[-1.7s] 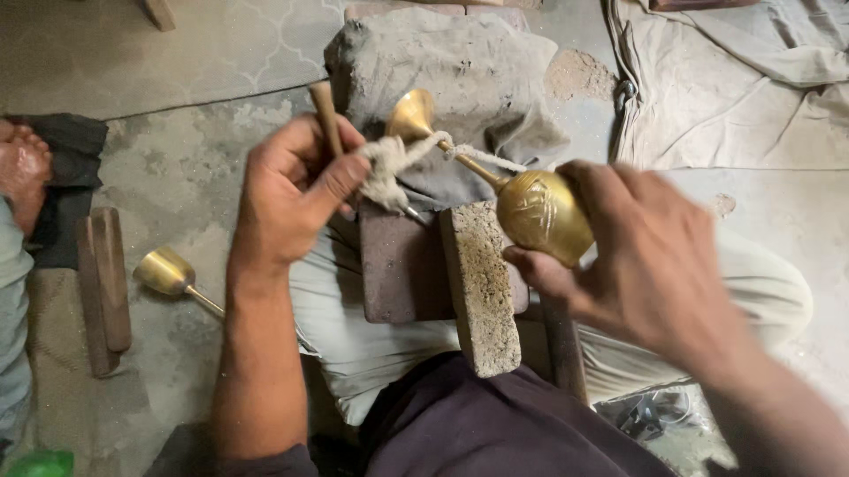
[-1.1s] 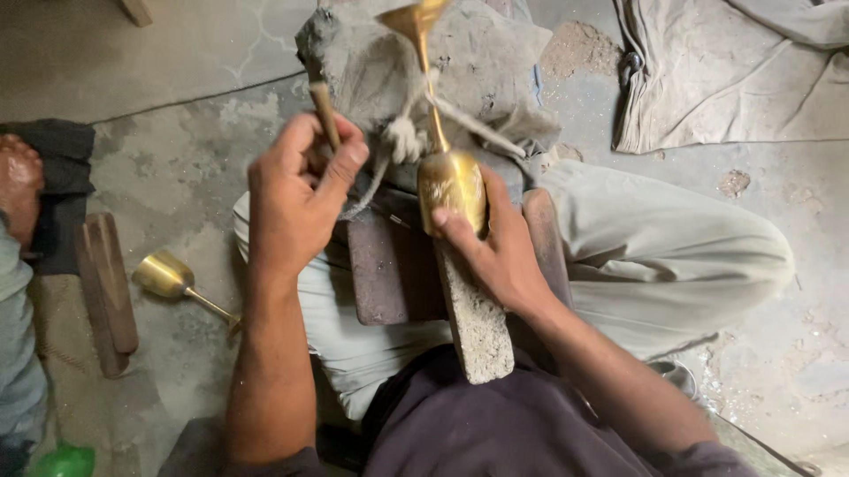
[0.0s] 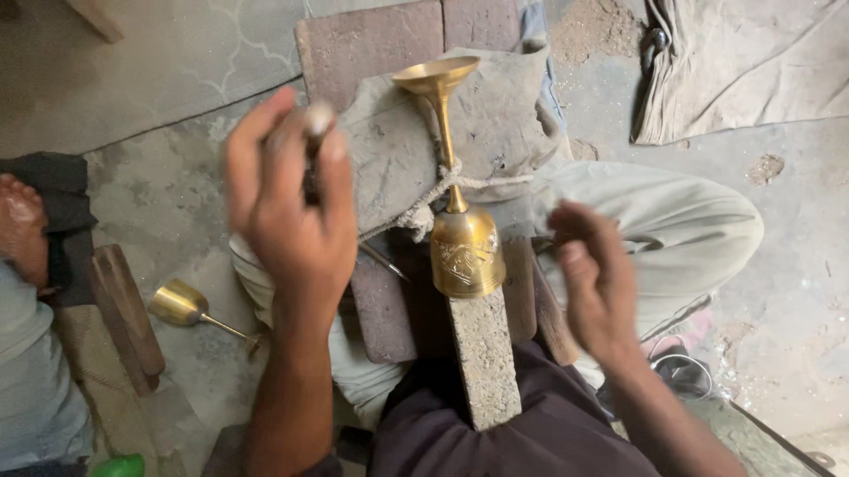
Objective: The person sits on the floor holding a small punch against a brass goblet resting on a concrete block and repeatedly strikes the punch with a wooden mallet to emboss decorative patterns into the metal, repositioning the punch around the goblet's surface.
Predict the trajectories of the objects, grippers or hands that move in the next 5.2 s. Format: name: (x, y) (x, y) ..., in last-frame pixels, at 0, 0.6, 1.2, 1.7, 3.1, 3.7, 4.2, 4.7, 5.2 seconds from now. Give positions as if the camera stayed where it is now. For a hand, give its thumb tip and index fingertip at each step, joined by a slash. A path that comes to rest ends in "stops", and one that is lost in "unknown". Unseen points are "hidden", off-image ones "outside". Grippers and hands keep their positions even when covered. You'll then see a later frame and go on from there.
small metal punch: (316, 139) (392, 231) (408, 254) hidden (366, 223) (506, 249) (508, 270) (510, 300) (491, 253)
wooden mallet stick: (552, 311) (577, 271) (537, 215) hidden (535, 224) (724, 250) (747, 282) (694, 374) (758, 322)
left hand: (329, 140)/(320, 118) (425, 244)/(402, 217) (449, 259)/(429, 242) (428, 266)/(408, 259) (400, 240)/(384, 210) (497, 280)/(516, 233) (476, 293)/(514, 254) (473, 294)/(518, 283) (475, 276)/(506, 242)
right hand: (564, 235)/(559, 201) (557, 272)/(572, 249) (653, 145)/(628, 60) (541, 202)/(525, 130) (491, 296)/(525, 245) (641, 316)/(684, 280) (652, 319)/(690, 275) (630, 337)/(663, 319) (687, 334)/(683, 336)

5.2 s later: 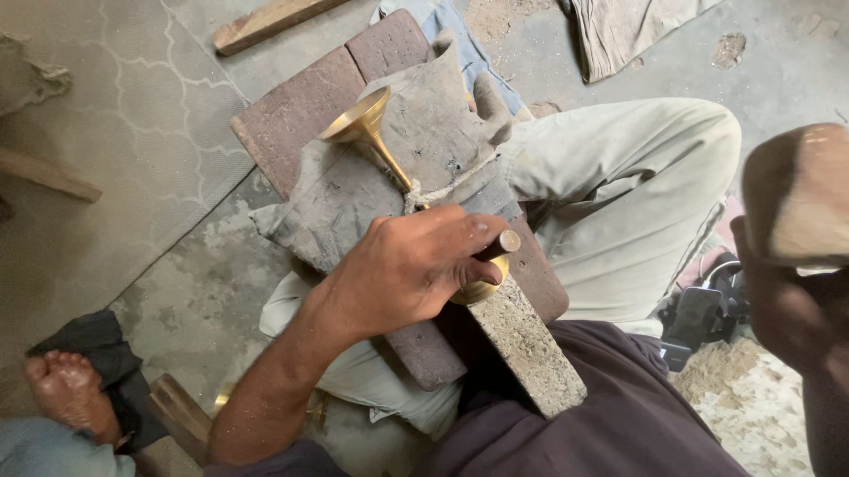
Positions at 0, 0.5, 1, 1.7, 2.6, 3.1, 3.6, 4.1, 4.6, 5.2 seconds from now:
engraved brass goblet: (398, 175) (398, 175) (398, 175) (398, 175) (398, 175) (449, 235) (497, 242) (546, 296) (455, 217) (467, 228)
small metal punch: (499, 245) (513, 262) (516, 285) hidden (369, 278) (417, 195) (331, 250) (341, 253) (493, 272) (446, 302)
wooden mallet stick: (799, 199) (669, 252) (670, 273) (669, 258) (658, 216) (618, 316) stops
knotted white rope: (419, 196) (419, 196) (419, 196) (419, 196) (419, 196) (419, 196) (389, 246) (484, 266) (512, 274) (500, 268)
left hand: (494, 273)/(508, 229) (496, 282)/(518, 247) (495, 293)/(515, 270) (486, 291)/(490, 260) (405, 268)/(378, 262) (424, 213)/(401, 189) (353, 241)/(350, 230) (382, 239)/(391, 233) (501, 280)/(497, 251) (487, 286)/(458, 275)
right hand: (733, 239)/(730, 243) (717, 258)/(734, 200) (708, 269)/(721, 235) (705, 254)/(747, 185) (643, 270)/(670, 248) (459, 266)/(474, 173) (549, 198)/(449, 112) (618, 194)/(517, 171) (480, 239)/(476, 160) (506, 267)/(509, 200)

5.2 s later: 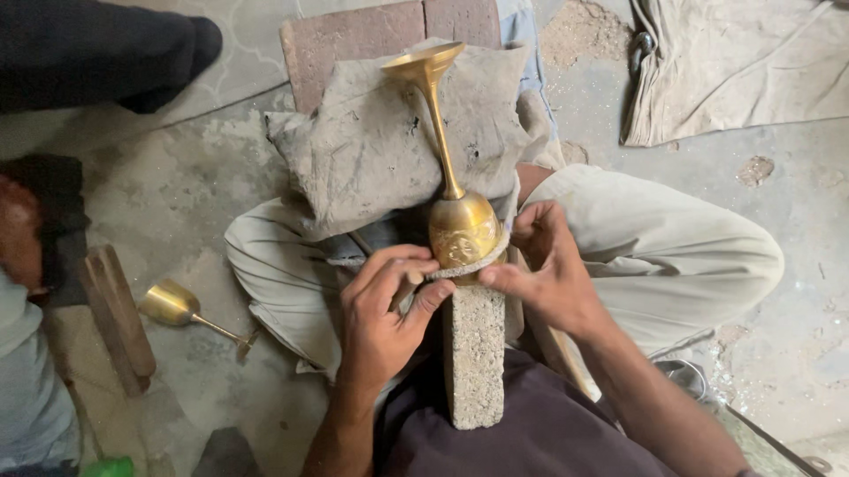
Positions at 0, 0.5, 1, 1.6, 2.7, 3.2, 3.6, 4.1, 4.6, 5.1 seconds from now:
small metal punch: (409, 284) (417, 290) (397, 267) (376, 197) (409, 214) (424, 206) hidden hidden hidden hidden
wooden mallet stick: (565, 355) (565, 355) (565, 355) (592, 305) hidden hidden hidden hidden hidden hidden
left hand: (452, 284)/(429, 263) (452, 288)/(427, 271) (404, 281)/(394, 259) (413, 200)/(375, 171) (443, 212)/(427, 203) (456, 210)/(445, 201) (473, 209)/(460, 218) (469, 222)/(466, 219) (462, 236)/(446, 219) (458, 229)/(445, 223)
right hand: (477, 274)/(505, 216) (495, 275)/(498, 243) (561, 244)/(569, 218) (574, 321)/(588, 290) (646, 49)/outside (675, 54)/outside (697, 74)/(579, 29) (730, 116)/(608, 71) (679, 88)/(603, 54) (736, 109)/(652, 53)

